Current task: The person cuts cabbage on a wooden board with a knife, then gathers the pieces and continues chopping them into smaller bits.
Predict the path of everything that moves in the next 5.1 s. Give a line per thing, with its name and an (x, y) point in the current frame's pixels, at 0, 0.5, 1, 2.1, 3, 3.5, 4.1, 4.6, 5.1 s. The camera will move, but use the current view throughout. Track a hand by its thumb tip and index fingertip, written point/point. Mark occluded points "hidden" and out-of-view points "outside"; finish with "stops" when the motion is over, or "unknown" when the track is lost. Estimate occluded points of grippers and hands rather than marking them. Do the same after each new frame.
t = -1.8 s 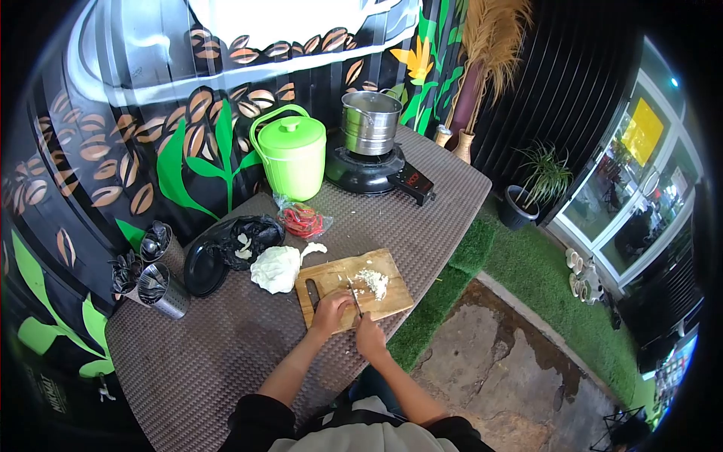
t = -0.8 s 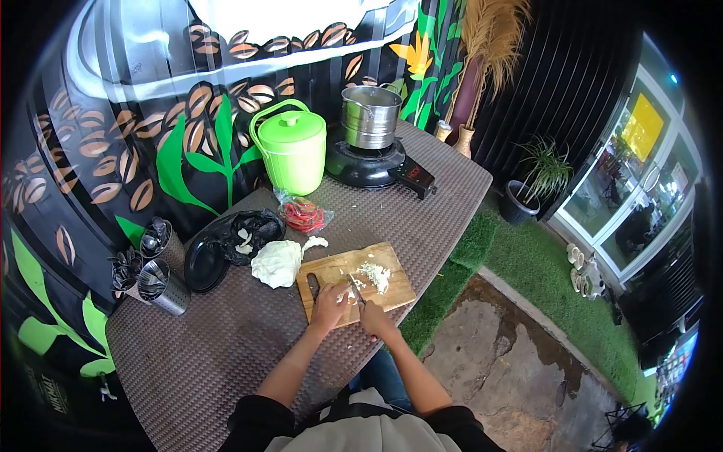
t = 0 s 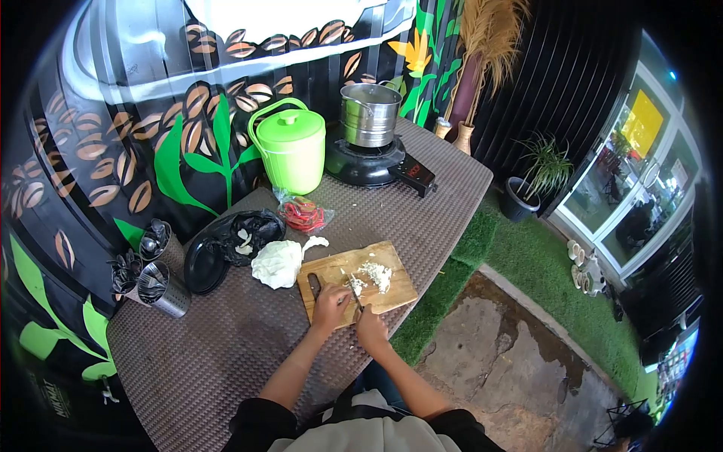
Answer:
kitchen knife: (357, 299) (357, 296) (359, 280) (360, 287) (358, 305) (355, 296) stops
right hand: (358, 311)/(367, 314) (355, 308)/(364, 311) (363, 288)/(369, 296) (363, 294)/(371, 302) (362, 322)/(372, 323) (357, 307)/(367, 308) (353, 312)/(363, 313) (352, 313)/(362, 313) (358, 307)/(366, 306)

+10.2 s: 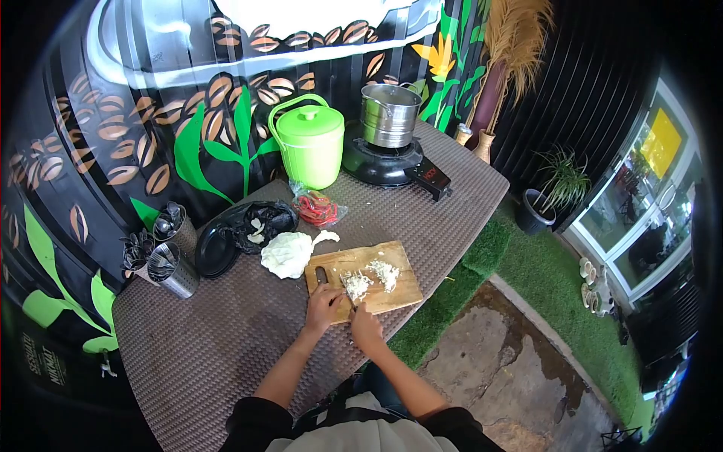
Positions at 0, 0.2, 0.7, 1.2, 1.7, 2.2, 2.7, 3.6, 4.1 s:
kitchen knife: (351, 301) (351, 288) (348, 294) (347, 302) (349, 302) (373, 291) (341, 294) (358, 305) (379, 292)
cabbage piece, chopped into bits: (357, 285) (357, 285) (357, 285) (357, 285) (357, 285) (357, 285) (357, 285) (372, 285) (380, 273)
left hand: (343, 297)/(341, 290) (343, 297)/(343, 292) (342, 298)/(342, 293) (341, 297)/(339, 282) (342, 297)/(340, 284) (349, 291)/(346, 285) (323, 297)/(306, 281) (329, 294)/(328, 297) (331, 295)/(325, 301)
right hand: (352, 312)/(363, 313) (351, 304)/(361, 304) (347, 305)/(358, 304) (346, 311)/(358, 312) (349, 311)/(361, 313) (374, 303)/(381, 306) (345, 308)/(356, 306) (366, 319)/(374, 316) (385, 310)/(390, 312)

